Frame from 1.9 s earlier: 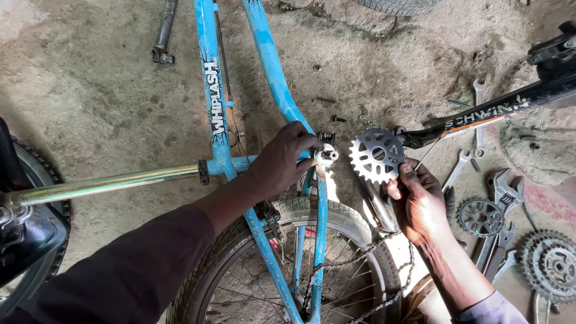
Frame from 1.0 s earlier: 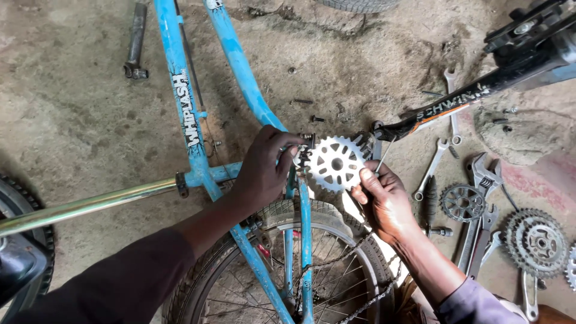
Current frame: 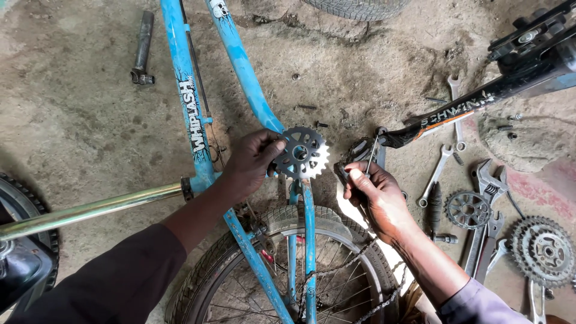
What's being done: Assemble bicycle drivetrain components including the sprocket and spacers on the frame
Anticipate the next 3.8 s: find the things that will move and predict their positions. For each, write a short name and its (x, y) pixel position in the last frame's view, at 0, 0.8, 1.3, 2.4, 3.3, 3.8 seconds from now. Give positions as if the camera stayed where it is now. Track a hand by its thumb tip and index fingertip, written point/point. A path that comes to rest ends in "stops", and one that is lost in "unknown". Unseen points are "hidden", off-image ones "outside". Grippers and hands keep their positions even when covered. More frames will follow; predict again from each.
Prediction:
small dark sprocket: (301, 153) (315, 162) (327, 162) (321, 164) (315, 164) (315, 165)
thin screwdriver: (368, 167) (359, 160) (367, 143) (363, 155) (353, 152) (352, 153)
left hand: (283, 142)/(286, 145) (293, 148)/(295, 156) (298, 159)/(299, 170) (300, 152)/(299, 158) (297, 153)/(287, 163) (299, 153)/(290, 164)
right hand: (353, 172)/(348, 170) (342, 165)/(340, 167) (350, 150)/(352, 155) (349, 159)/(348, 160) (335, 158)/(337, 153) (335, 158)/(336, 155)

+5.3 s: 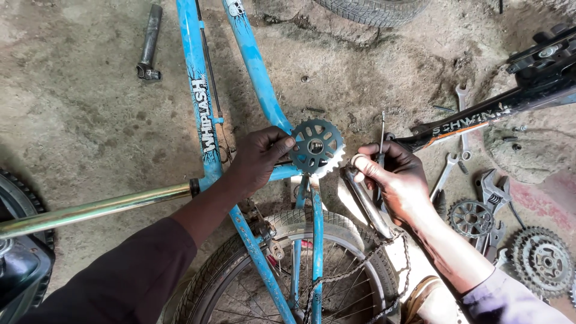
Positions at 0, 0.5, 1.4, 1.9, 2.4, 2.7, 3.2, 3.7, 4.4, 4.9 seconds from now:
small dark sprocket: (316, 147) (313, 151) (313, 151) (313, 151) (314, 152) (311, 144) (298, 127) stops
thin screwdriver: (382, 151) (330, 148) (324, 148) (323, 152) (322, 153) (356, 129) (352, 156) (342, 161) (330, 161) (334, 159)
thin silver spacer ring: (358, 162) hidden hidden hidden hidden hidden (330, 165) (324, 167) (320, 167) (326, 167)
left hand: (293, 139)/(294, 151) (293, 139)/(293, 154) (292, 138)/(292, 153) (290, 139)/(291, 153) (290, 140)/(289, 153) (285, 133)/(286, 146) (271, 124)/(279, 134) stops
right hand: (360, 161)/(365, 152) (320, 157)/(322, 150) (313, 159)/(321, 145) (313, 161)/(319, 147) (316, 163)/(323, 147) (343, 138)/(351, 135) (333, 161)/(334, 154) (319, 176)/(327, 162) (313, 178)/(323, 163) (324, 168)/(327, 160)

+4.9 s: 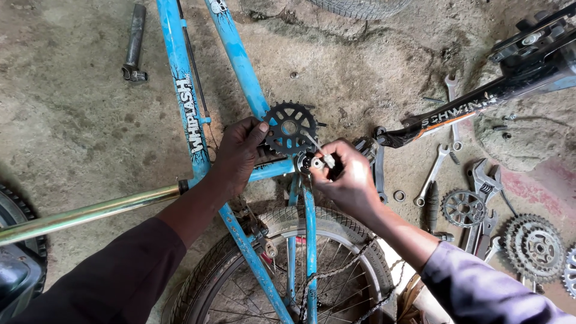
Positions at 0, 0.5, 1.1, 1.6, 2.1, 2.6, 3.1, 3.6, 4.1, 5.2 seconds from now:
small dark sprocket: (290, 128) (290, 127) (290, 130) (291, 130) (292, 132) (291, 131) (291, 132) (292, 133) (292, 132) (307, 156)
thin screwdriver: (325, 156) (356, 153) (355, 160) (364, 160) (373, 160) (343, 171) (347, 166) (344, 169) (336, 168) (353, 153)
thin silver spacer ring: (317, 164) (334, 162) (328, 162) (334, 159) (341, 158) (317, 164) (320, 166) (318, 168) (314, 165) hidden
left hand: (263, 124)/(268, 135) (263, 126)/(270, 134) (263, 126)/(270, 136) (264, 127)/(272, 135) (265, 128)/(271, 137) (266, 126)/(272, 137) (266, 128)/(271, 140) (268, 128)/(272, 141) (265, 126)/(271, 139) (287, 148)/(284, 156)
right hand: (315, 165)/(318, 157) (339, 158)/(340, 151) (332, 170)/(336, 162) (337, 168)/(343, 156) (345, 165)/(351, 154) (310, 174)/(314, 171) (320, 163)/(322, 159) (312, 178)/(319, 158) (305, 172)/(313, 164) (340, 154)/(333, 150)

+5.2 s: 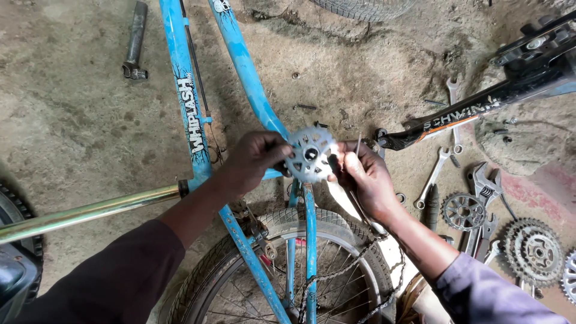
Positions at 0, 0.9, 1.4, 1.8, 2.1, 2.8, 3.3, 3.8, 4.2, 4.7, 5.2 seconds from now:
thin screwdriver: (357, 153) (345, 161) (341, 163) (341, 164) (341, 165) (341, 167) (345, 165) (349, 167) (369, 176) (419, 183) (424, 166)
left hand: (291, 147)/(288, 155) (292, 155)/(282, 163) (296, 152)/(284, 161) (294, 150)/(283, 160) (294, 148)/(285, 159) (294, 146)/(285, 157) (293, 146)/(282, 158) (280, 132)/(280, 158) (252, 111)/(273, 139) (272, 127)/(256, 147) (271, 118)/(261, 138)
right hand: (345, 154)/(337, 150) (327, 165)/(330, 166) (325, 166)/(328, 171) (324, 168)/(329, 171) (324, 168)/(328, 172) (323, 168)/(327, 172) (326, 168)/(330, 173) (337, 166)/(334, 178) (370, 181)/(368, 190) (415, 189)/(419, 182) (422, 177)/(428, 160)

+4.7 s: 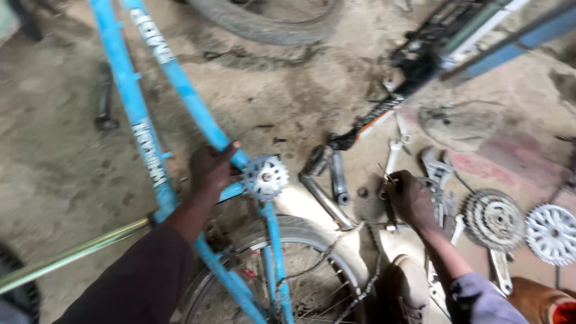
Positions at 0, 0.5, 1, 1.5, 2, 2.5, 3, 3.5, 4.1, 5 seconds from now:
thin screwdriver: (391, 180) (391, 163) (408, 153) (408, 153) (408, 153) (408, 153) (408, 153) (408, 153) (408, 153) hidden
dark metal spacer ring: (363, 192) (363, 192) (369, 197) (375, 201) (381, 185) (389, 191) (380, 188) (404, 212) (432, 241) outside
left hand: (240, 143)/(228, 164) (237, 134)/(231, 154) (229, 125)/(222, 149) (226, 124)/(224, 151) (228, 124)/(225, 151) (228, 123)/(225, 150) (223, 127)/(222, 152) (379, 205)/(376, 198) (411, 241)/(414, 229) (447, 317)/(455, 269)
right hand: (387, 186)/(391, 179) (389, 174)/(393, 157) (364, 203)/(365, 194) (363, 201)/(367, 195) (376, 181)/(375, 177) (379, 187)/(377, 180) (374, 185)/(368, 182) (378, 205)/(379, 210) (503, 311)/(515, 309) outside

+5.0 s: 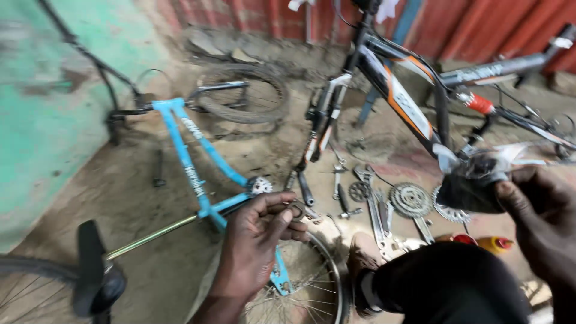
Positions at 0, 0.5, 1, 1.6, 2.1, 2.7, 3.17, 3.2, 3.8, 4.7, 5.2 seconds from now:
dark metal spacer ring: (296, 211) (241, 204) (214, 204) (181, 205) (180, 203) hidden hidden hidden hidden (159, 190) (161, 190)
blue-grey rag: (481, 180) (241, 247) (199, 185) (199, 193) (207, 225) (190, 212) (207, 230) (207, 230) (191, 208) (187, 207) (197, 216)
left hand: (290, 216)/(293, 198) (237, 210)/(238, 195) (186, 202)/(188, 193) (180, 208)/(178, 199) (178, 204)/(179, 200) (178, 199)/(174, 192) (177, 197)/(171, 189) (176, 196)/(170, 189) (161, 194)/(153, 184) (166, 210)/(139, 182) (170, 208)/(151, 188)
right hand: (502, 189)/(502, 184) (251, 221)/(247, 206) (191, 202)/(198, 204) (196, 173)/(197, 173) (192, 193)/(191, 199) (181, 212)/(170, 199) (182, 183)/(185, 187) (184, 179)/(186, 185) (184, 195)/(184, 191) (186, 197)/(182, 188) (188, 195)/(189, 187)

